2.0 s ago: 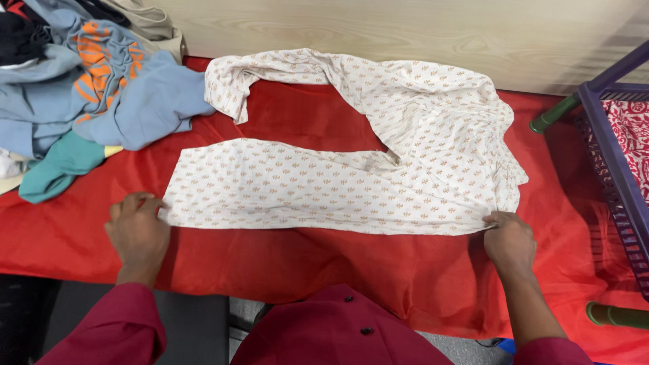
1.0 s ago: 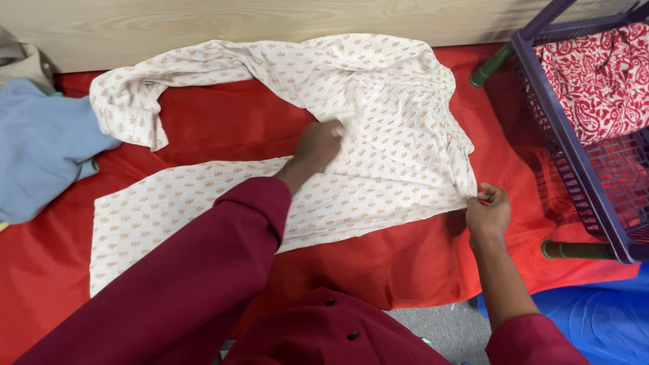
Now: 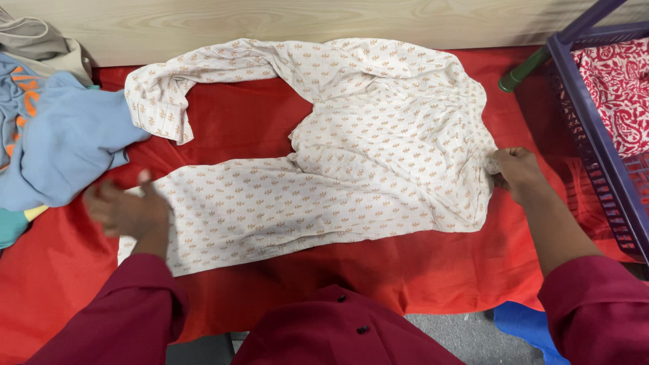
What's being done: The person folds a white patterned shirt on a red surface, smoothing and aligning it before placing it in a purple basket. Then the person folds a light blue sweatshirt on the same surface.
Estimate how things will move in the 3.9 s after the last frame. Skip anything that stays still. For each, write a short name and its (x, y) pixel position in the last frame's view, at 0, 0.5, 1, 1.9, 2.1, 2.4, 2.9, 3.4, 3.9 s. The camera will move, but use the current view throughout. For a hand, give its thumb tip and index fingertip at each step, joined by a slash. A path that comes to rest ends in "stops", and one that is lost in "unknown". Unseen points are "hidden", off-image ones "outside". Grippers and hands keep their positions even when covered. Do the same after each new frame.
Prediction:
white patterned pants: (330, 152) (325, 156) (327, 159) (344, 169) (347, 171) (339, 175) (333, 155) (333, 160) (341, 147)
left hand: (152, 167)/(120, 179) (134, 182)/(114, 181) (124, 183)/(103, 165) (347, 230)/(356, 228) (354, 263)/(349, 256) (356, 247)/(342, 251) (324, 127)/(306, 124) (341, 103)/(333, 106) (329, 57)/(312, 39)
right hand: (494, 153)/(495, 157) (494, 152)/(492, 153) (499, 177)/(489, 180) (533, 167)/(537, 168) (510, 208)/(515, 205) (508, 197)/(518, 198) (486, 104)/(488, 117) (474, 118)/(459, 116) (503, 88)/(532, 58)

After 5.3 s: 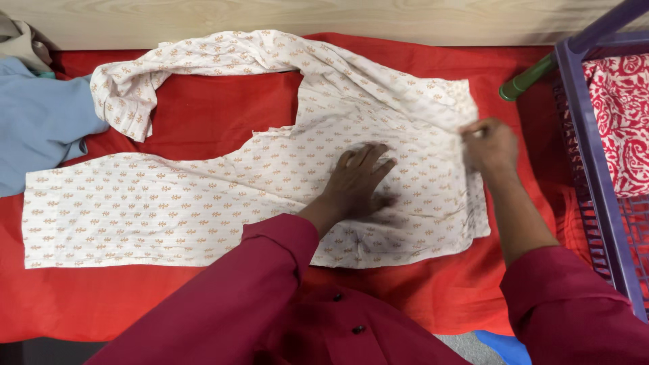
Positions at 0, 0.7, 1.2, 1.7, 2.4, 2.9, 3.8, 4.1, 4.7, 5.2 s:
white patterned pants: (309, 152) (313, 157) (313, 157) (288, 164) (266, 150) (255, 161) (296, 160) (283, 144) (289, 149) (292, 159)
left hand: (394, 198)/(393, 159) (388, 219)/(392, 160) (275, 163)/(280, 145) (137, 158)/(122, 152) (55, 189)/(46, 172) (51, 176)/(26, 181) (178, 198)/(181, 182) (323, 175)/(332, 156) (333, 193)/(338, 146) (246, 217)/(234, 179)
right hand: (465, 131)/(476, 129) (430, 181)/(455, 155) (390, 179)/(395, 159) (287, 143)/(293, 127) (254, 168)/(260, 136) (255, 167)/(267, 135) (347, 255)/(340, 230) (329, 253)/(325, 242) (330, 264)/(325, 250) (380, 258)/(378, 246)

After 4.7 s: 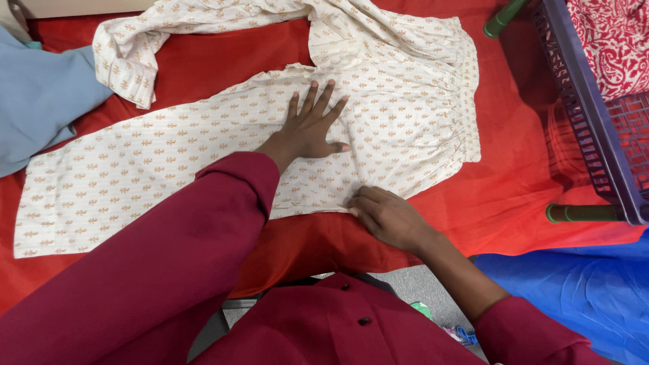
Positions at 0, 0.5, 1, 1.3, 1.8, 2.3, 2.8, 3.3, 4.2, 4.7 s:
white patterned pants: (299, 106) (301, 120) (301, 122) (301, 122) (301, 122) (301, 122) (302, 115) (306, 120) (306, 108) (293, 115)
left hand: (348, 150)/(345, 101) (265, 184)/(245, 147) (112, 204)/(90, 187) (112, 213)/(85, 194) (225, 218)/(202, 178) (238, 130)/(232, 110) outside (262, 22)/outside (209, 39)/(208, 11) outside
right hand: (359, 215)/(351, 203) (405, 205)/(401, 194) (405, 162)/(404, 146) (401, 150)/(421, 125) (406, 153)/(428, 128) (424, 94)/(443, 72) (427, 7)/(424, 7) (420, 22)/(420, 16) outside (493, 26)/(488, 23)

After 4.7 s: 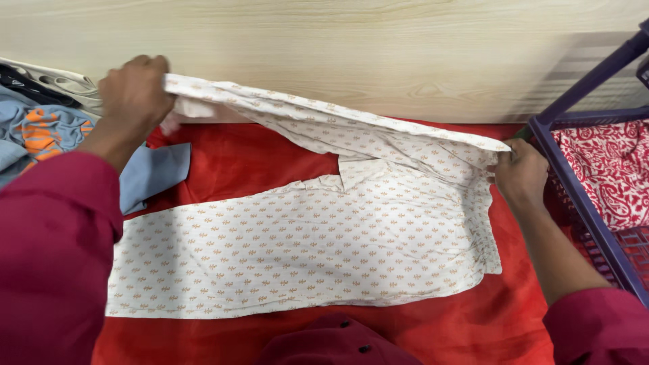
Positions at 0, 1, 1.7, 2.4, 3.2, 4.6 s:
white patterned pants: (324, 208) (300, 235) (296, 242) (297, 245) (292, 249) (309, 247)
left hand: (166, 86)/(164, 75) (115, 211)/(117, 208) (75, 297)/(40, 290) (95, 287)/(77, 261) (242, 286)/(247, 273) (314, 175)/(307, 176)
right hand: (505, 152)/(500, 149) (497, 209)/(522, 211) (501, 240)/(505, 235) (507, 262)/(510, 252) (386, 286)/(386, 277) (466, 216)/(470, 200)

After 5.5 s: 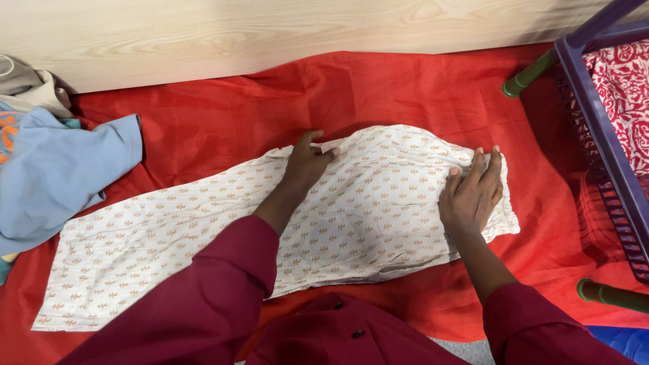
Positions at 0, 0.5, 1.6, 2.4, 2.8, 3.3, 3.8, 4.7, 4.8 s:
white patterned pants: (304, 218) (306, 209) (305, 186) (289, 207) (290, 199) (290, 202) (289, 204) (289, 199) (289, 199)
left hand: (339, 149)/(321, 134) (330, 130)/(334, 93) (397, 165)/(397, 131) (210, 194)/(201, 183) (182, 206)/(164, 190) (101, 247)/(90, 232) (70, 229)/(58, 230) (143, 255)/(128, 230) (124, 261)/(106, 235)
right hand: (455, 168)/(481, 149) (448, 168)/(471, 148) (421, 156)/(434, 129) (344, 205)/(353, 176) (325, 213)/(333, 184) (325, 211)/(337, 182) (317, 213)/(332, 184) (240, 261)/(249, 219) (240, 265)/(249, 222)

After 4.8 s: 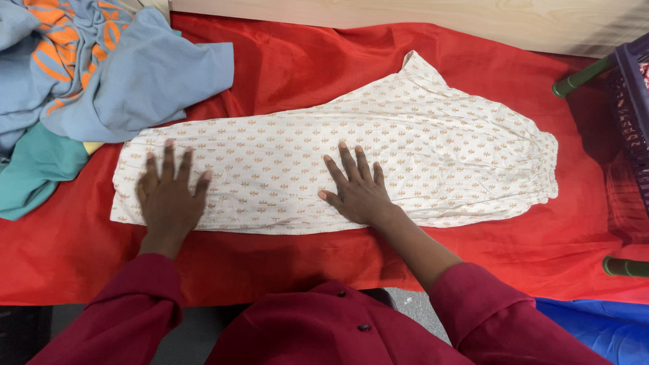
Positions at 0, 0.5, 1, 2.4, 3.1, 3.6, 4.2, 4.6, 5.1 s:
white patterned pants: (340, 152) (340, 152) (340, 152) (340, 152) (340, 152) (341, 155) (339, 169) (344, 168) (344, 161)
left hand: (207, 173)/(188, 148) (224, 169)/(215, 149) (356, 179)/(345, 131) (491, 185)/(493, 155) (389, 137)/(389, 117) (370, 146)/(374, 126) (329, 117)/(336, 132) (329, 118)/(332, 124) (349, 106)/(361, 105)
right hand: (318, 191)/(325, 156) (351, 165)/(360, 141) (466, 181)/(492, 155) (502, 157)/(513, 135) (498, 142)/(502, 130) (416, 79)/(413, 77) (446, 190)/(440, 169) (451, 156)/(446, 135) (452, 126)/(447, 105)

